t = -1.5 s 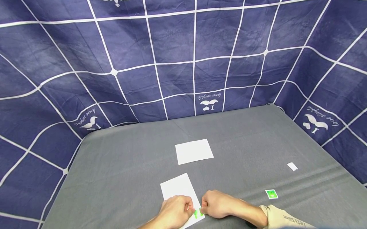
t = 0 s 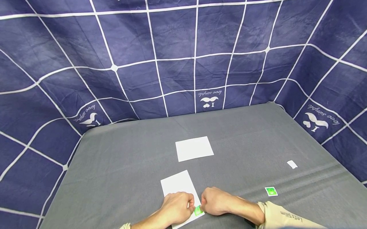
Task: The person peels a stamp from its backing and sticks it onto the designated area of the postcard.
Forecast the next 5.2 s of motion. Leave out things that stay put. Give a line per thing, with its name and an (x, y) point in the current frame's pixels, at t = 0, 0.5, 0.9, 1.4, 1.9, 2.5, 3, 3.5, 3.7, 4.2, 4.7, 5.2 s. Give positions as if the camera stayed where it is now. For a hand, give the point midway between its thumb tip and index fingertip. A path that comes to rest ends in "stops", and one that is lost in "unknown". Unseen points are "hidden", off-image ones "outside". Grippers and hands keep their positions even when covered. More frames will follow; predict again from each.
white postcard: (181, 197) (181, 197) (181, 197) (181, 197) (181, 197) (181, 197) (181, 197) (181, 197) (182, 197) (167, 190) (155, 181) (149, 177)
green stamp: (198, 210) (198, 210) (198, 210) (201, 210) (200, 210) (200, 210) (200, 210) (201, 211) (200, 212) (184, 202) (171, 191) (163, 185)
left hand: (190, 213) (190, 213) (190, 213) (199, 217) (196, 228) outside outside outside outside (180, 223) (165, 204) (154, 191)

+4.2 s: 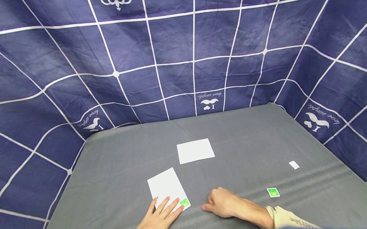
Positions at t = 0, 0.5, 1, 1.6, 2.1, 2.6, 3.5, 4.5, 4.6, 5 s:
white postcard: (168, 191) (157, 183) (151, 179) (146, 173) (142, 172) stops
white postcard: (196, 151) (196, 151) (196, 151) (196, 151) (195, 154) (195, 156) (196, 178) (194, 193) stops
green stamp: (185, 203) (172, 192) (165, 187) (159, 180) (155, 179) stops
left hand: (181, 224) (167, 206) (155, 193) (148, 183) (145, 183) (153, 185) (171, 178) (188, 173) stops
right hand: (207, 213) (207, 214) (207, 214) (199, 190) (196, 170) (194, 174) (196, 200) unknown

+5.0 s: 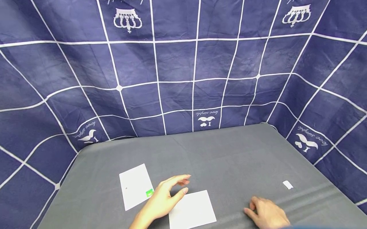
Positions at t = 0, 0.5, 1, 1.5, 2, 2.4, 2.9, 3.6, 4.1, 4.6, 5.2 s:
green stamp: (269, 214) (267, 214) (260, 207) (217, 194) (195, 189) (197, 189) (198, 189) (196, 192) (197, 194) stops
left hand: (187, 185) (186, 185) (191, 191) (201, 202) (194, 197) (193, 197) (195, 201) (196, 201) (197, 203) stops
right hand: (247, 214) (268, 217) (257, 210) (218, 194) (199, 198) (199, 197) (201, 199) (197, 200) (198, 200) stops

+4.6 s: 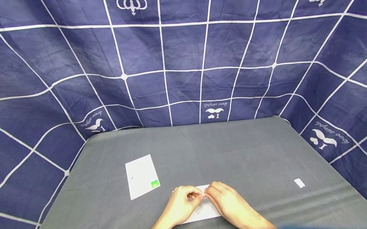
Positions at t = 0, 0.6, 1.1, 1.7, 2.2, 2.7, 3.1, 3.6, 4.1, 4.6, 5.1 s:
right hand: (204, 199) (206, 199) (207, 197) (205, 197) (206, 197) (206, 200) (207, 198) (208, 197) (209, 198) (210, 197) (212, 196)

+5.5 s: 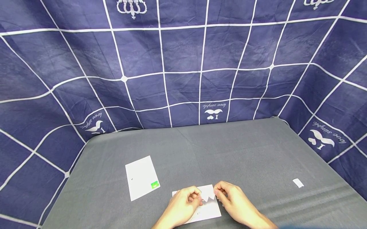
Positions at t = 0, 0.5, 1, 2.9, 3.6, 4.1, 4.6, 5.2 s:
green stamp: (204, 196) (204, 197) (203, 196) (204, 195) (215, 208) (216, 205) (218, 192) (224, 189)
white stamp backing paper: (211, 194) (213, 192) (224, 191) (311, 199) stops
left hand: (201, 202) (200, 203) (200, 203) (201, 202) (212, 217) (209, 210) (206, 196) (200, 209)
right hand: (212, 196) (216, 196) (228, 195) (307, 188) (223, 207) (221, 207) (223, 198) (229, 195)

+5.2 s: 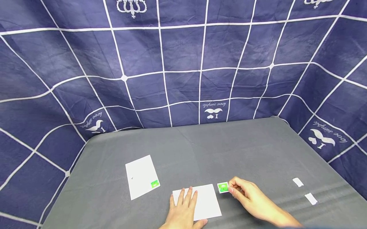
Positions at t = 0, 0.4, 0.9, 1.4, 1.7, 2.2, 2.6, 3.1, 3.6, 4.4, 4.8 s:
white postcard: (196, 203) (198, 203) (199, 205) (197, 203) (197, 202) (198, 205) (201, 209) (199, 219) (195, 220) stops
green stamp: (224, 188) (227, 188) (230, 188) (230, 188) (229, 188) (230, 190) (230, 191) (229, 195) (227, 202) (215, 222) (216, 204)
left hand: (200, 208) (196, 209) (195, 209) (195, 207) (196, 208) (195, 211) (194, 215) (192, 222) (198, 224) (214, 225) (211, 209)
right hand: (229, 194) (233, 194) (235, 195) (235, 195) (235, 196) (236, 197) (236, 198) (234, 202) (232, 208) (219, 225) (219, 215)

